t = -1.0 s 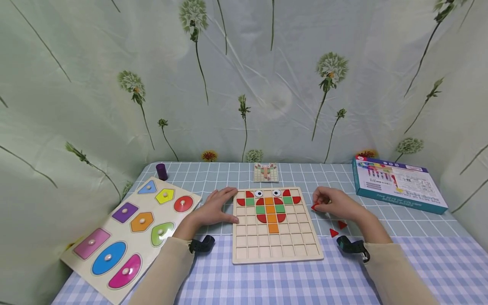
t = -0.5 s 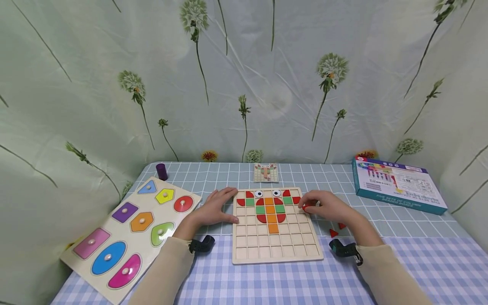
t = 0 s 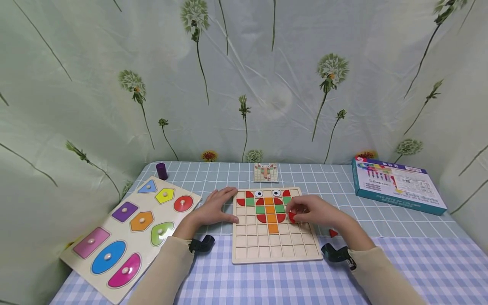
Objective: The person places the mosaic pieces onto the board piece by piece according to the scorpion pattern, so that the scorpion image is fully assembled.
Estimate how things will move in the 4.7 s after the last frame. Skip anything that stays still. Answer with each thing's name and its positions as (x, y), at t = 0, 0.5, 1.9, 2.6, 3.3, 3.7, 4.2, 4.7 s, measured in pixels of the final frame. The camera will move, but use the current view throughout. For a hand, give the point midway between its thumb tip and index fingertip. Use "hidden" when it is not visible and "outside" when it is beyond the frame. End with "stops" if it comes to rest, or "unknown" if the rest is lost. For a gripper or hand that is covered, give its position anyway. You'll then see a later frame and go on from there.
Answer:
red quarter-circle mosaic piece: (292, 216) (280, 227) (275, 237) stops
red triangle mosaic piece: (341, 225) (341, 225) (341, 225) (341, 225) (341, 225) (341, 224) (333, 220) (321, 212)
right hand: (288, 217) (278, 227) (272, 239) (293, 220) (325, 224) (335, 225) (329, 221) (317, 214)

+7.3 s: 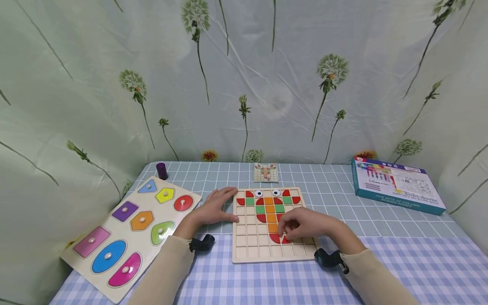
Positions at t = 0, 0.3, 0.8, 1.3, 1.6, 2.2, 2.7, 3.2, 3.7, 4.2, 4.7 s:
red triangle mosaic piece: (332, 233) (332, 233) (332, 233) (332, 233) (329, 231) (322, 224) (315, 216) (309, 218) (300, 230) (292, 241) (289, 244)
right hand: (281, 240) (288, 230) (316, 224) (329, 234) (327, 232) (320, 225) (313, 219) (306, 220) (298, 231) (290, 241) (287, 244)

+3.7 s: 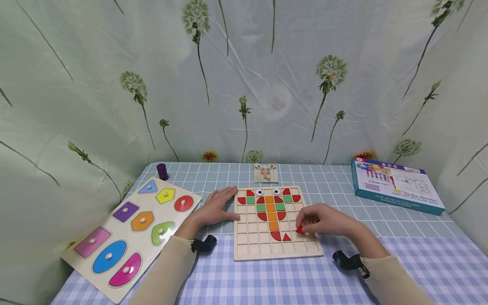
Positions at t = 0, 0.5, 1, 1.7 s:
red triangle mosaic piece: (300, 230) (292, 241) (289, 244) (286, 245)
right hand: (297, 231) (290, 241) (287, 244) (287, 245)

